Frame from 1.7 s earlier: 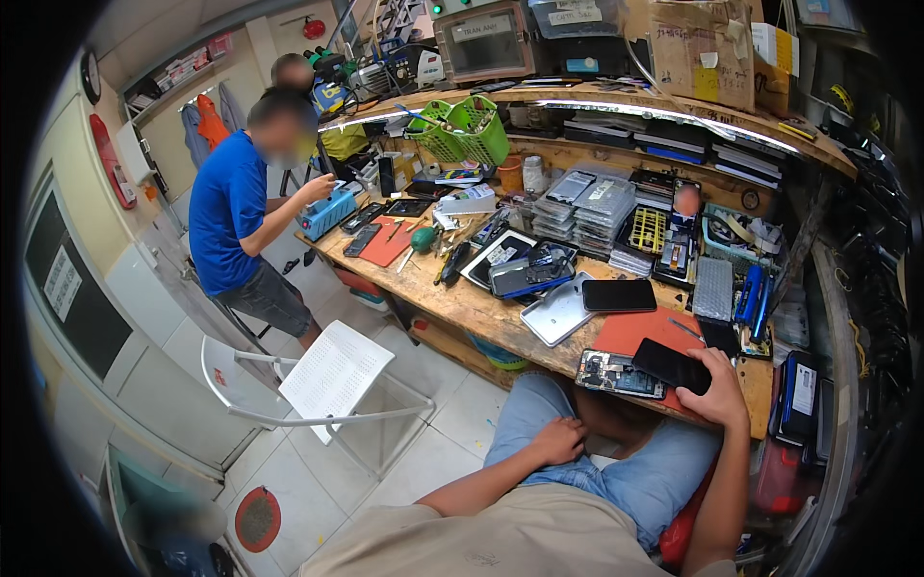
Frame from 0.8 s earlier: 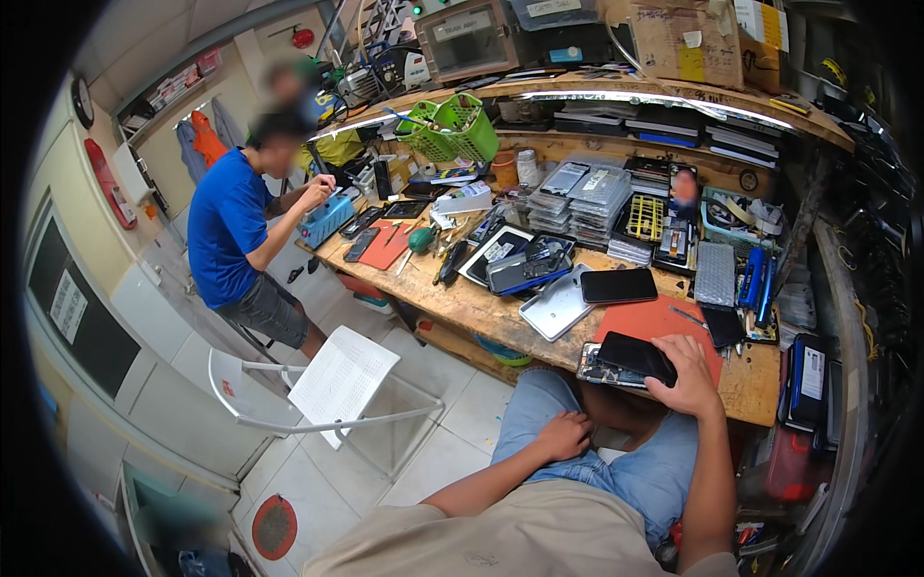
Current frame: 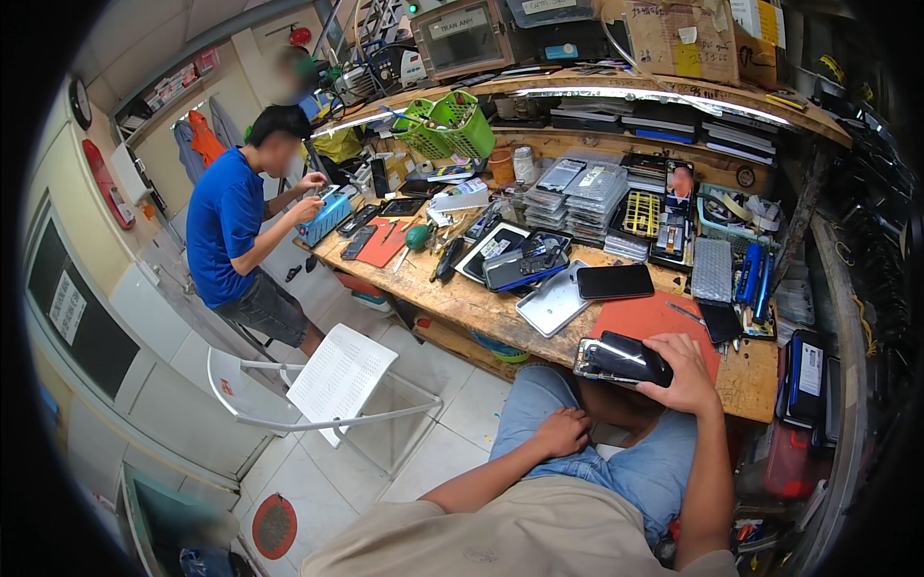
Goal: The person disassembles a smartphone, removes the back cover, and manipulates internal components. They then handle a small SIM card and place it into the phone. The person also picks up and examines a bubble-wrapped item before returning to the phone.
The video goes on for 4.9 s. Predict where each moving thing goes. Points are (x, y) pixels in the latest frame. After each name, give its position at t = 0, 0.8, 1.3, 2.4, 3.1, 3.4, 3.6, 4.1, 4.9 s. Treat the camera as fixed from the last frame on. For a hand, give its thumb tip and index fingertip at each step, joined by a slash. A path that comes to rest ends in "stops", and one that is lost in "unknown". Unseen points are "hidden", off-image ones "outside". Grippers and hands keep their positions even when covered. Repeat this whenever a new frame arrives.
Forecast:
black phone screen panel: (635, 358) (645, 354) (647, 345) stops
opened phone body with exposed internals: (614, 365) (625, 357) (630, 346) stops
right hand: (642, 389)/(648, 346) (649, 385)/(663, 342) stops

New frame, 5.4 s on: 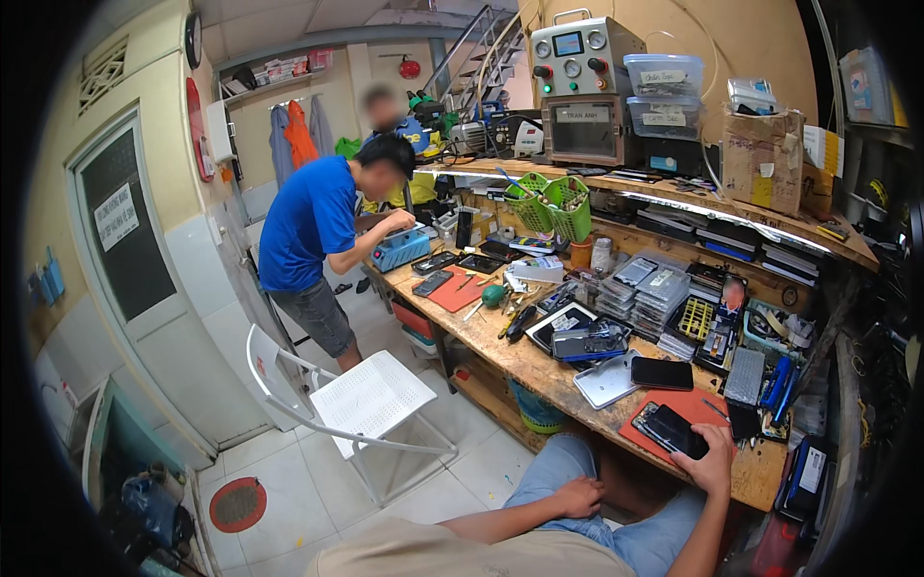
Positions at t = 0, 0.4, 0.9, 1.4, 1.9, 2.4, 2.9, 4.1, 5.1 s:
opened phone body with exposed internals: (663, 433) (662, 433) (663, 433) (659, 431) (654, 435) (654, 435) (656, 438) hidden (672, 450)
left hand: (596, 508)/(599, 497) (596, 508)/(600, 496) (596, 508)/(599, 497) (587, 511)/(590, 503) (595, 510)/(596, 502) (595, 506)/(595, 500) (595, 506)/(595, 501) (598, 503)/(597, 499) (601, 463)/(603, 418)
right hand: (674, 459)/(695, 433) (674, 460)/(695, 433) (675, 459)/(695, 433) (669, 461)/(691, 432) (665, 445)/(688, 412) (662, 454)/(687, 414) (672, 460)/(685, 419) (667, 465)/(661, 418) (648, 509)/(656, 510)

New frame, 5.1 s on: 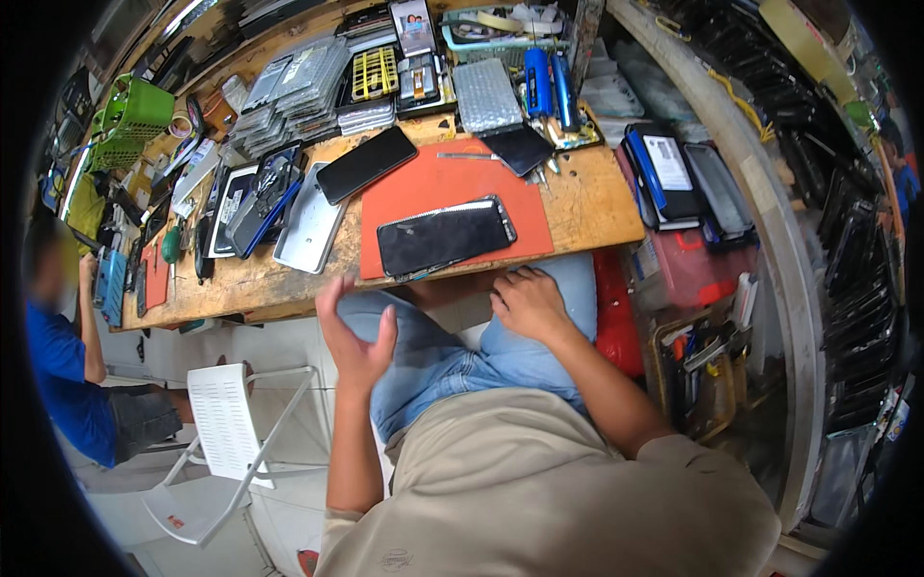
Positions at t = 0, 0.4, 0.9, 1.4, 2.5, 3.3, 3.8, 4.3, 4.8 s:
black phone screen panel: (442, 237) (437, 234) (423, 216) (411, 222) (404, 225) (403, 221) (405, 221) (409, 223) (417, 221)
left hand: (390, 310)/(340, 271) (427, 268)/(379, 196) (396, 226)/(377, 190) (368, 215)/(379, 199) (370, 262)/(371, 204) (379, 255)/(373, 205) (382, 253)/(375, 205) (390, 255)/(385, 209) (405, 249)/(394, 202)

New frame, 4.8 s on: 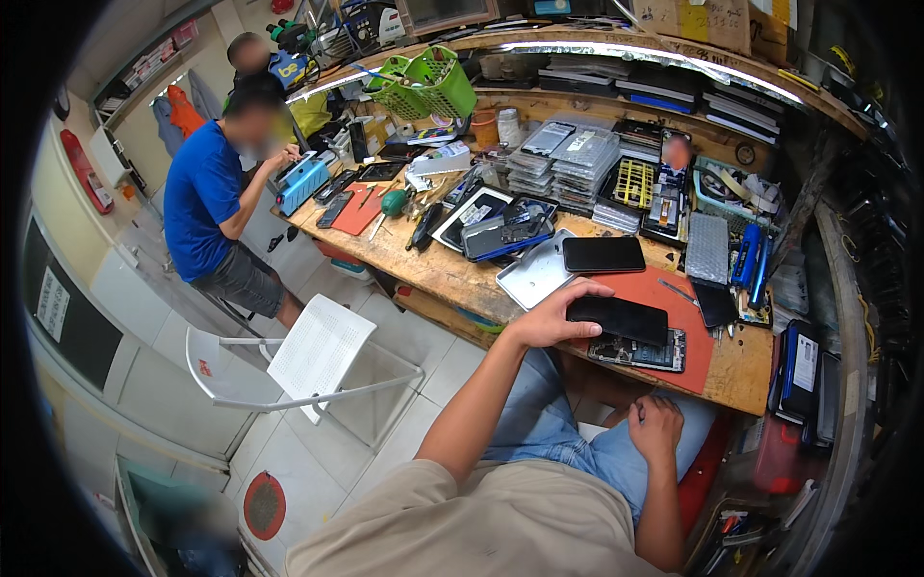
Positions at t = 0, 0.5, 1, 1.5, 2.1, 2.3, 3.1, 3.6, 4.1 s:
black phone screen panel: (616, 319) (617, 319) (616, 319) (613, 315) (639, 323) (646, 337) (633, 331) (634, 340) (618, 321)
left hand: (600, 334)/(610, 295) (598, 334)/(610, 295) (599, 335)/(609, 295) (592, 334)/(601, 296) (623, 346)/(631, 303) (621, 360)/(635, 317) (624, 359)/(655, 310) (625, 370)/(655, 324) (614, 353)/(650, 297)

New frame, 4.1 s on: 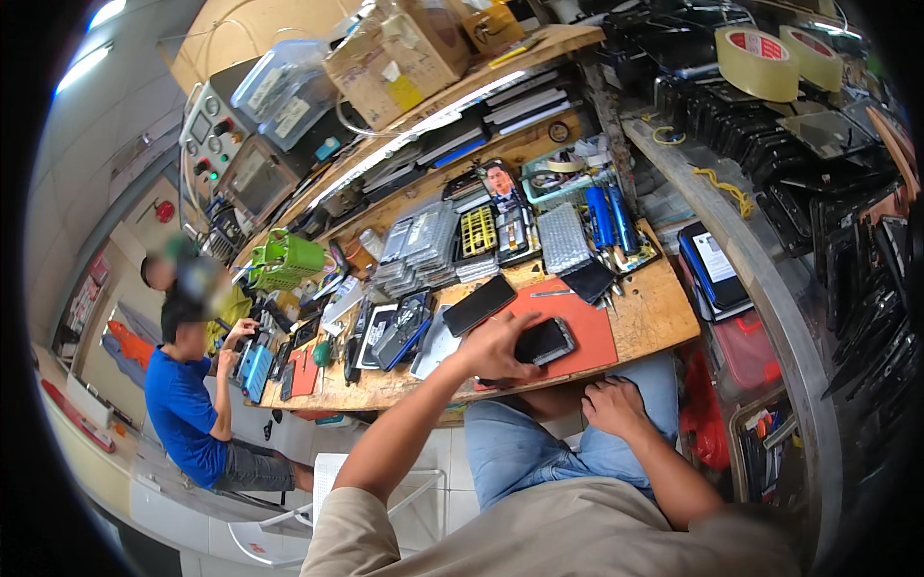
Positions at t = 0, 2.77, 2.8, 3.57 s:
left hand: (533, 373)/(538, 312) (555, 372)/(564, 360) (557, 371)/(565, 360) (570, 374)/(576, 366)

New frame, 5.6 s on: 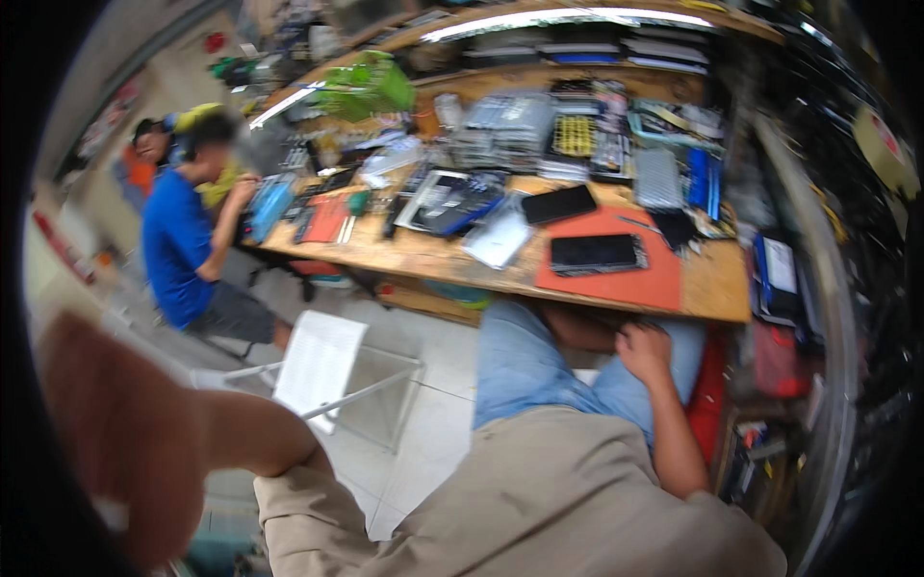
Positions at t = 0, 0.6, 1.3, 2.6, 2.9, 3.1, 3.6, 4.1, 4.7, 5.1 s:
black phone screen panel: (592, 251) (600, 259) (615, 261) (609, 239) (605, 233) (601, 239) (601, 254) (604, 257) (617, 261) (606, 270)
opened phone body with exposed internals: (601, 261) (605, 262) (616, 264) (610, 245) (609, 238) (609, 243) (613, 265) (610, 265) (620, 241) (604, 258)
bunch of yellow rubber bands: (827, 216) (827, 216) (827, 216) hidden (677, 292) (631, 313) (667, 312) (673, 313) (678, 269) hidden
right hand: (621, 337)/(628, 337) (623, 359)/(631, 355) (712, 192)/(718, 188) (812, 166)/(810, 160) (684, 248)/(682, 241) (641, 289)/(640, 283) (651, 310)/(651, 301) (655, 307)/(655, 300) (658, 261)/(657, 255) (627, 245)/(625, 239)

